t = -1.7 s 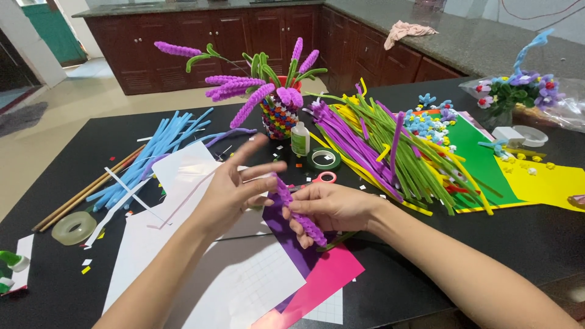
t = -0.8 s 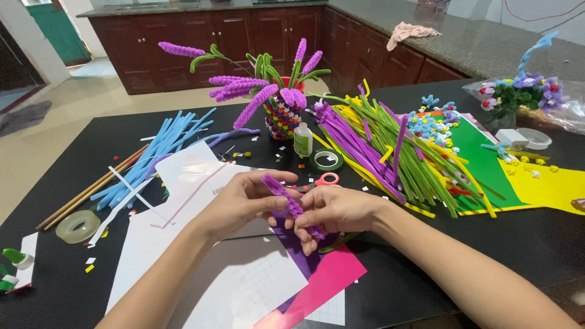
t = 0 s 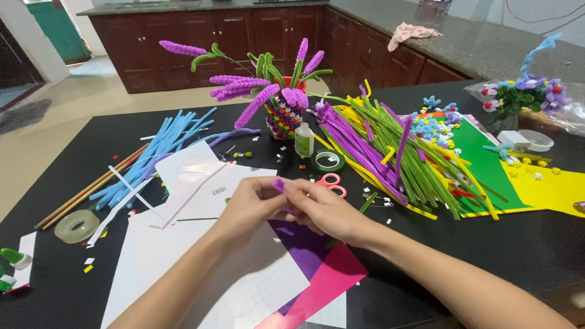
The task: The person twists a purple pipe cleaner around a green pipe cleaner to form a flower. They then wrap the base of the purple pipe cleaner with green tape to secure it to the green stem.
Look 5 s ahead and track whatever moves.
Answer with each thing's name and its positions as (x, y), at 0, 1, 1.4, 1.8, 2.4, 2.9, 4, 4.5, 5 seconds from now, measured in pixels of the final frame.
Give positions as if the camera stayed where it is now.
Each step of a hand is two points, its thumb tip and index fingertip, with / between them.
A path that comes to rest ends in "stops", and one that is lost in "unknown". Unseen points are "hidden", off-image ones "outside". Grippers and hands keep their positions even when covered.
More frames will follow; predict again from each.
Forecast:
twisted purple pipe cleaner flower: (284, 194) (289, 202) (292, 204) (288, 214) (292, 188) (292, 188) (294, 214) (287, 217) (291, 189)
left hand: (304, 195)/(306, 190) (284, 203)/(293, 194) (285, 201)/(289, 200) (290, 208)/(297, 203) (291, 199)/(294, 192) (289, 202)/(295, 199) (289, 214)/(292, 219) (288, 213)/(294, 206) (292, 199)/(296, 194)
right hand: (286, 188)/(275, 198) (296, 200)/(309, 222) (298, 206)/(303, 220) (297, 214)/(313, 231) (300, 189)/(312, 205) (297, 191)/(307, 207) (300, 217)/(310, 231) (298, 221)/(311, 241) (298, 192)/(311, 211)

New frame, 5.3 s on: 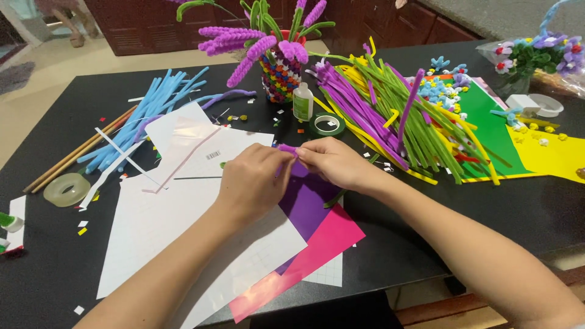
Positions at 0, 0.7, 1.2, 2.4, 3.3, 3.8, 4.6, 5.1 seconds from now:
twisted purple pipe cleaner flower: (290, 150) (295, 173) (282, 178) (285, 144) (290, 149) (298, 155) (302, 142) (325, 203)
left hand: (291, 158)/(289, 157) (293, 167)/(294, 166) (286, 171)/(293, 164) (285, 144)/(286, 155) (286, 148)/(290, 146) (287, 159)/(291, 147) (283, 151)/(285, 177) (305, 166)/(311, 155)
right hand: (299, 150)/(308, 168) (302, 170)/(310, 188) (293, 176)/(303, 195) (292, 147)/(294, 158) (298, 155)/(294, 152) (295, 168)/(287, 141) (311, 131)/(304, 132) (308, 205)/(291, 198)

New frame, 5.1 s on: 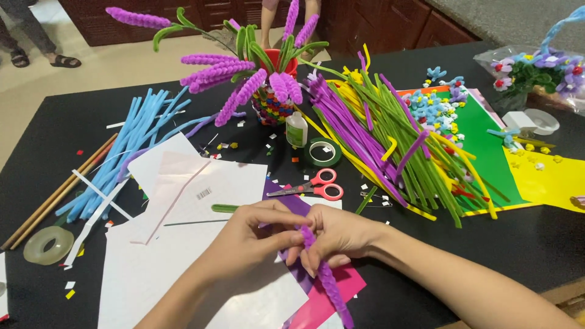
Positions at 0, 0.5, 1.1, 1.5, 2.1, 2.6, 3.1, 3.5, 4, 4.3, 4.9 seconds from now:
twisted purple pipe cleaner flower: (325, 274) (301, 241) (301, 245) (303, 250) (294, 243) (302, 189) (304, 181) (302, 181) (298, 187) (298, 185) (305, 184)
left hand: (305, 237)/(310, 223) (283, 212)/(283, 199) (283, 214)/(295, 214) (278, 213)/(293, 201) (261, 209)/(269, 212) (246, 186)/(252, 184) (297, 233)/(298, 213) (293, 229)/(286, 218) (291, 224)/(293, 219) (291, 231)/(286, 209) (287, 224)/(284, 198)
right hand: (308, 272)/(290, 264) (291, 251)/(285, 250) (295, 247)/(286, 258) (299, 246)/(298, 261) (301, 257)/(295, 265) (300, 206)/(294, 207) (298, 210)/(290, 204) (296, 208)/(295, 207) (293, 210)/(298, 214) (293, 204)/(288, 197) (294, 204)/(291, 200)

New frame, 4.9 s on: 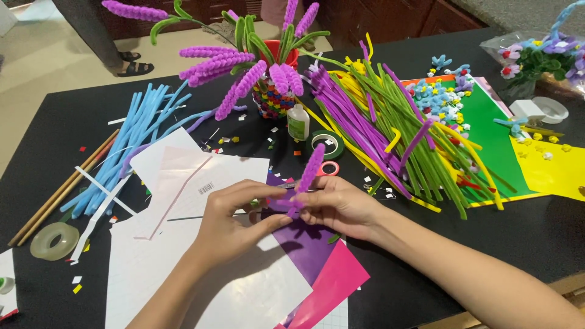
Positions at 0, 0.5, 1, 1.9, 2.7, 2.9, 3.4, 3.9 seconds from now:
twisted purple pipe cleaner flower: (307, 177) (311, 180) (378, 102) (353, 117) (342, 155) (336, 152) (332, 158) (325, 166)
folded green pipe cleaner stem: (335, 238) (335, 238) (335, 238) (302, 215) (278, 189) (278, 183) (286, 191) (287, 196)
left hand: (290, 218)/(287, 191) (304, 230)/(297, 187) (317, 251)/(329, 233) (307, 234)/(302, 210) (270, 196)/(283, 180) (276, 193)/(280, 183) (277, 201)/(285, 187) (283, 204)/(288, 189)
right hand: (297, 197)/(294, 193) (292, 204)/(291, 201) (364, 112)/(357, 123) (337, 135)/(332, 137) (320, 167)/(311, 160) (318, 165)/(307, 164) (311, 165)/(305, 172) (303, 179)/(295, 181)

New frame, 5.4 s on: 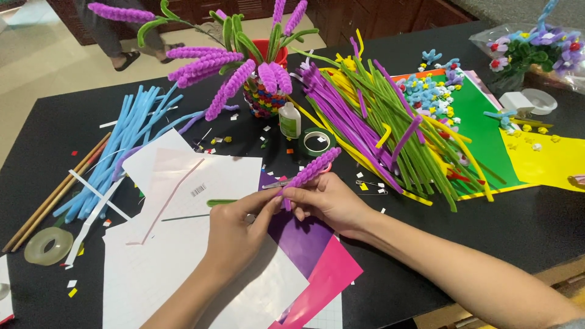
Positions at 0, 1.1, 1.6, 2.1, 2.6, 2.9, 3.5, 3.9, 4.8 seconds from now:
twisted purple pipe cleaner flower: (312, 170) (318, 171) (314, 168) (312, 167) (314, 168) (314, 169) (305, 158) (298, 158) (287, 158)
folded green pipe cleaner stem: hidden (258, 247) (267, 246) (268, 263) (272, 261) (281, 265) (265, 257) (259, 257) (282, 263)
left hand: (276, 200)/(281, 189) (286, 202)/(295, 195) (274, 198)/(275, 175) (277, 207)/(286, 199) (284, 208)/(284, 200) (285, 213)/(297, 209) (287, 207)/(297, 205) (287, 212)/(289, 217) (288, 206)/(295, 213)
right hand: (284, 192)/(288, 200) (287, 196)/(281, 197) (285, 195)/(280, 193) (285, 199)/(283, 203) (283, 202)/(283, 204) (286, 205)/(281, 202) (291, 190)/(288, 198) (291, 191)/(280, 198) (287, 195)/(276, 198)

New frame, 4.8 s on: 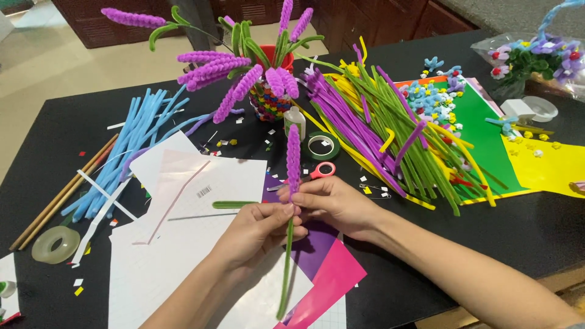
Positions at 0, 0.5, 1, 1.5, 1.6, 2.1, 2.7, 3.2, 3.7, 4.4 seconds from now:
twisted purple pipe cleaner flower: (293, 162) (291, 165) (317, 137) (369, 80) (360, 78) (351, 85) (334, 91) (278, 155) (271, 173) (267, 176)
folded green pipe cleaner stem: (287, 265) (283, 271) (295, 233) (362, 166) (362, 167) (371, 171) (370, 177) (347, 216) (339, 218) (326, 213)
green tape roll: (321, 147) (321, 147) (321, 147) (321, 147) (321, 147) (336, 144) (303, 192) (284, 205) (272, 211) (265, 204)
left hand: (294, 209)/(300, 216) (298, 219)/(302, 226) (301, 220)/(308, 224) (283, 212)/(292, 211) (293, 197)/(300, 194) (337, 156)/(336, 141) (290, 212)/(306, 180) (297, 228)/(299, 218) (295, 207)/(297, 208) (295, 200)/(297, 197)
right hand: (293, 198)/(282, 200) (292, 208)/(294, 221) (305, 175)/(304, 183) (364, 115)/(363, 118) (361, 114)/(360, 118) (359, 116)/(356, 121) (348, 123)/(348, 129) (303, 183)/(303, 185) (299, 190)/(298, 195) (300, 196)/(294, 193)

